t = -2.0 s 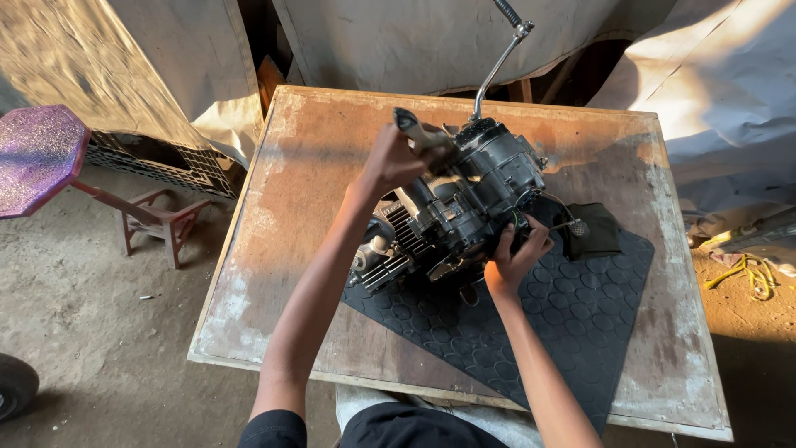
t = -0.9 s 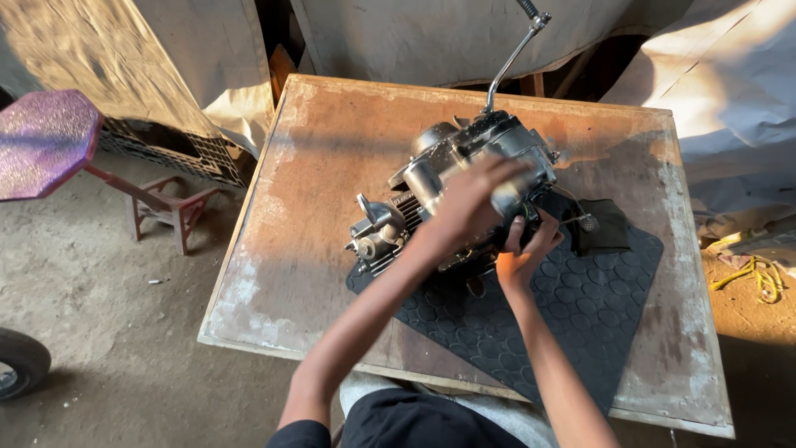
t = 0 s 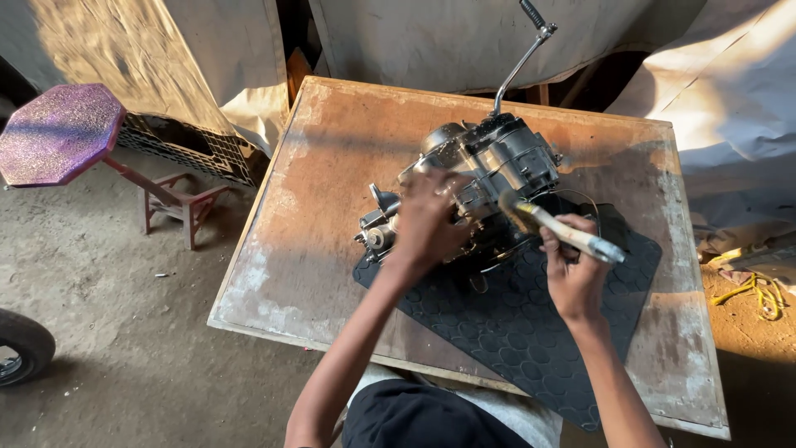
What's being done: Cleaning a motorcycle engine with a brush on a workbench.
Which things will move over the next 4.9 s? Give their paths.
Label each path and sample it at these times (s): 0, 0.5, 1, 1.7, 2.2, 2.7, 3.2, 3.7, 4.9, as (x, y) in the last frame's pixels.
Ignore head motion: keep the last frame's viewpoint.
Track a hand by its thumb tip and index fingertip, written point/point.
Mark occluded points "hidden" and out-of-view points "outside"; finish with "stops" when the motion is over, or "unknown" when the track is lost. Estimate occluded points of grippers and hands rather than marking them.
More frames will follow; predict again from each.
wooden-handled paintbrush: (557, 228) (532, 192) (521, 191) (532, 159) (539, 175) (544, 180) (552, 176) (634, 135) (598, 174)
left hand: (477, 211)/(473, 178) (398, 192)/(398, 193) (416, 195)/(397, 190) (411, 192)/(394, 191) stops
right hand: (546, 230)/(557, 218) (506, 186)/(528, 218) (498, 197)/(505, 188) (509, 159)/(520, 154) (517, 189)/(532, 181) (515, 195)/(540, 187) (527, 186)/(529, 174) (591, 140)/(615, 123) (568, 177)/(584, 168)

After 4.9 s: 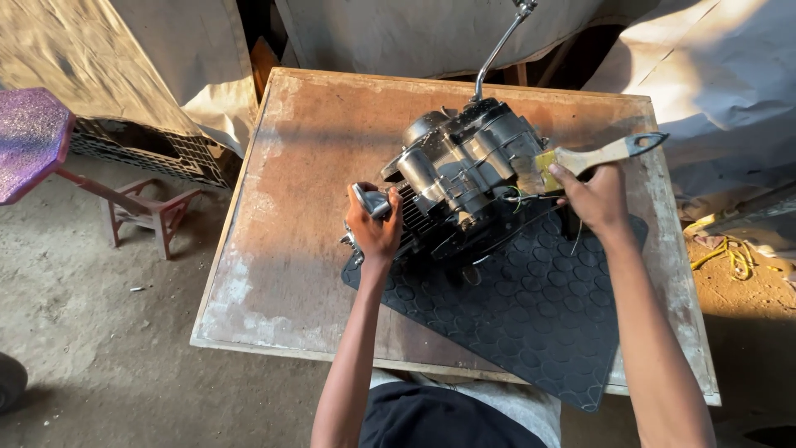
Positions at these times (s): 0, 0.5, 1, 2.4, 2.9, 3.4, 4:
wooden-handled paintbrush: (582, 162) (560, 114) (561, 109) (587, 125) (557, 148) (565, 188) (497, 163)
right hand: (553, 166)/(567, 155) (535, 123)/(544, 139) (537, 112)/(541, 124) (539, 137)/(560, 119) (523, 150)/(537, 153) (527, 205)/(548, 205) (463, 170)/(471, 159)

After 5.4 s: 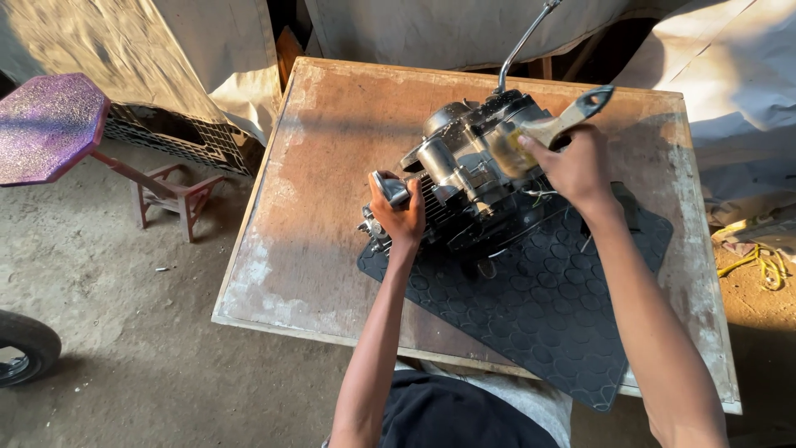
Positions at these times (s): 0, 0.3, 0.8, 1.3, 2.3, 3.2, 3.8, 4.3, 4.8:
wooden-handled paintbrush: (547, 131) (530, 130) (517, 159) (531, 134) (531, 126) (538, 129) (492, 97) (549, 147) (552, 124)
right hand: (521, 138)/(535, 132) (509, 128)/(513, 127) (507, 163)/(510, 151) (508, 136)/(520, 141) (510, 128)/(520, 138) (507, 130)/(523, 145) (472, 105)/(495, 113) (526, 160)/(546, 155) (532, 128)/(552, 147)

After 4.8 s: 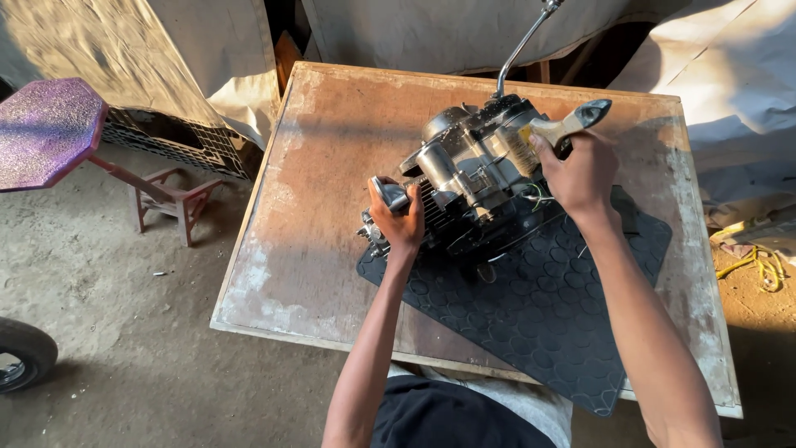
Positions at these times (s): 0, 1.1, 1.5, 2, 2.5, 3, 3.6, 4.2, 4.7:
wooden-handled paintbrush: (552, 131) (550, 99) (585, 143) (572, 186) (537, 186) (538, 200) (553, 171) (529, 186) (532, 188)
right hand: (532, 134)/(552, 153) (531, 111)/(546, 117) (558, 161)/(552, 138) (555, 191)/(543, 170) (521, 173)/(517, 143) (522, 189)/(525, 157) (535, 162)/(533, 125) (518, 173)/(515, 147) (523, 178)/(513, 153)

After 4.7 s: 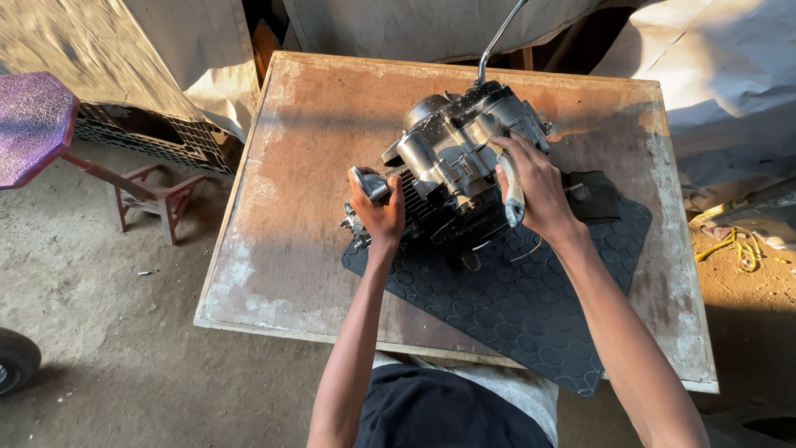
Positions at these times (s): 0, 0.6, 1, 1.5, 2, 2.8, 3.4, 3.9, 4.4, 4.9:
wooden-handled paintbrush: (509, 175) (511, 182) (565, 123) (569, 144) (577, 107) (531, 147) (552, 214) (573, 176) (546, 193) (561, 140)
right hand: (500, 165)/(490, 140) (504, 175)/(493, 146) (530, 135)/(521, 106) (531, 155)/(525, 131) (526, 106)/(536, 86) (510, 153)/(510, 134) (522, 225)/(518, 213) (530, 185)/(531, 160) (525, 192)/(521, 161) (523, 143)/(532, 120)

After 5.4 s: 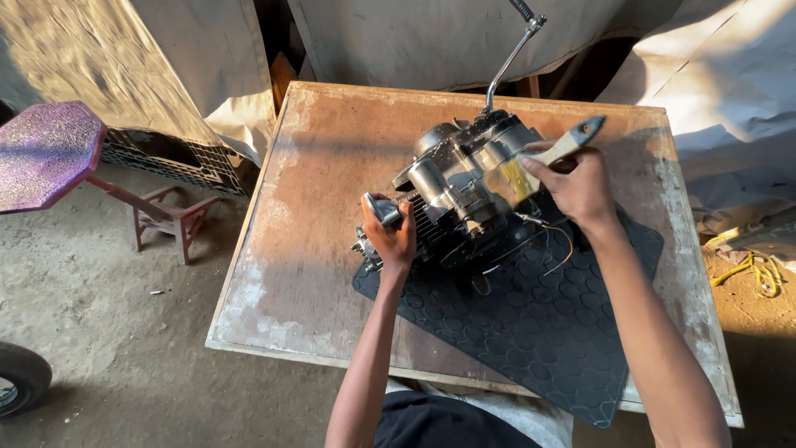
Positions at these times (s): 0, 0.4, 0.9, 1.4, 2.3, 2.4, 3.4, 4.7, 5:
wooden-handled paintbrush: (545, 159) (533, 164) (500, 129) (494, 134) (462, 124) (470, 117) (505, 105) (550, 159) (607, 182)
right hand: (522, 163)/(525, 149) (509, 173)/(511, 161) (485, 133)/(483, 123) (481, 144)/(477, 133) (454, 128)/(453, 125) (458, 120)/(458, 113) (484, 101)/(487, 95) (526, 158)/(528, 145) (618, 153)/(614, 173)

